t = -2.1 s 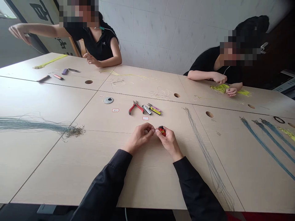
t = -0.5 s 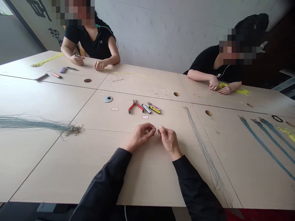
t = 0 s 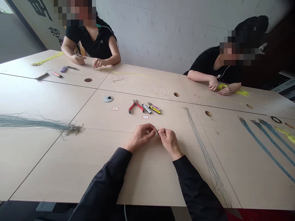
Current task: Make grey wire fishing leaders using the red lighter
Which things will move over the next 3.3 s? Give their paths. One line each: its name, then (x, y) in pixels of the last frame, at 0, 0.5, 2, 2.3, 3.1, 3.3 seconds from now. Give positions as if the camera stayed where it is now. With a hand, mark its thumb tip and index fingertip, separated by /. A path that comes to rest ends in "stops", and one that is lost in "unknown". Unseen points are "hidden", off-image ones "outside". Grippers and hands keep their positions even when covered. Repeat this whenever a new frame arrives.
red lighter: (159, 132) (162, 132) (161, 131) (159, 132) (164, 129) (165, 128)
left hand: (156, 131)/(156, 133) (154, 133)/(154, 134) (156, 130)/(155, 132) (156, 130)/(156, 132) (156, 128)/(158, 127) (156, 128)/(157, 125)
right hand: (159, 128)/(163, 138) (164, 124)/(164, 137) (161, 125)/(162, 137) (160, 126)/(162, 137) (157, 128)/(156, 131) (158, 127)/(158, 130)

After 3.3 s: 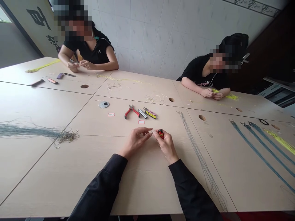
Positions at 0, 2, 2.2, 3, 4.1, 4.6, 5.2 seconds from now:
red lighter: (161, 133) hidden (189, 108) (112, 124) (80, 135) (80, 134) (144, 116)
grey wire leader: (95, 136) hidden (199, 148) hidden hidden hidden hidden
grey wire leader: hidden hidden hidden hidden outside outside (93, 141)
left hand: (152, 133)/(153, 131) (146, 130)/(147, 136) (147, 130)/(147, 135) (148, 134)/(151, 135) (149, 134)/(150, 136) (150, 134)/(150, 136) (147, 134)/(148, 137)

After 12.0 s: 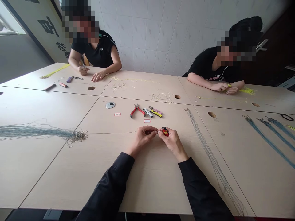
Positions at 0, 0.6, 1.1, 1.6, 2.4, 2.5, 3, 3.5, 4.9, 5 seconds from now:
red lighter: (165, 132) (164, 133) (164, 132) (166, 131) (166, 132) (165, 131) (162, 133) (159, 134) stops
right hand: (158, 131)/(158, 134) (158, 131)/(159, 135) (158, 131)/(158, 132) (159, 129)/(158, 131) (159, 130)/(158, 132) (159, 130)/(158, 132) (163, 126)/(162, 138) (160, 129)/(162, 139) stops

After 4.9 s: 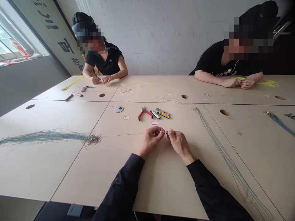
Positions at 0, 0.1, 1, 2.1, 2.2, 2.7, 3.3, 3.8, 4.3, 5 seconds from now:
red lighter: (167, 134) (167, 134) (171, 135) hidden hidden hidden outside (208, 184) (207, 189) (207, 188)
grey wire leader: (111, 136) (111, 135) (114, 136) (210, 145) (225, 151) (219, 150) hidden hidden hidden hidden
left hand: (166, 131)/(164, 134) (166, 131)/(164, 134) (162, 126)/(158, 129) (189, 102)/(188, 105) (200, 105)/(199, 106) (195, 107)/(195, 106) (159, 125)/(157, 128) (117, 153)/(117, 157) (120, 154)/(119, 160) (91, 149)/(93, 147)
right hand: (168, 128)/(172, 140) (168, 129)/(171, 141) (164, 134)/(166, 140) unknown

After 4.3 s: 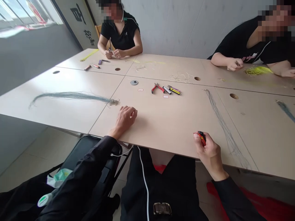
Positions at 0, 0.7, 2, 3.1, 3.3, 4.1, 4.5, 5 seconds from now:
red lighter: (202, 138) (202, 139) (184, 118) (181, 97) (181, 97) (181, 98) stops
grey wire leader: hidden hidden (85, 88) (128, 99) (129, 98) (131, 99) (131, 99) (133, 97)
left hand: (136, 110)/(134, 115) (114, 104)/(115, 103) (115, 102)/(114, 106) (171, 98)/(172, 98) (172, 97)/(173, 98) (171, 98)/(171, 100) stops
right hand: (196, 134)/(195, 135) (194, 136)/(195, 136) (178, 115)/(178, 120) (174, 94)/(173, 100) (174, 95)/(172, 99) (175, 95)/(173, 99) (175, 96)/(173, 100) (174, 96)/(174, 101)

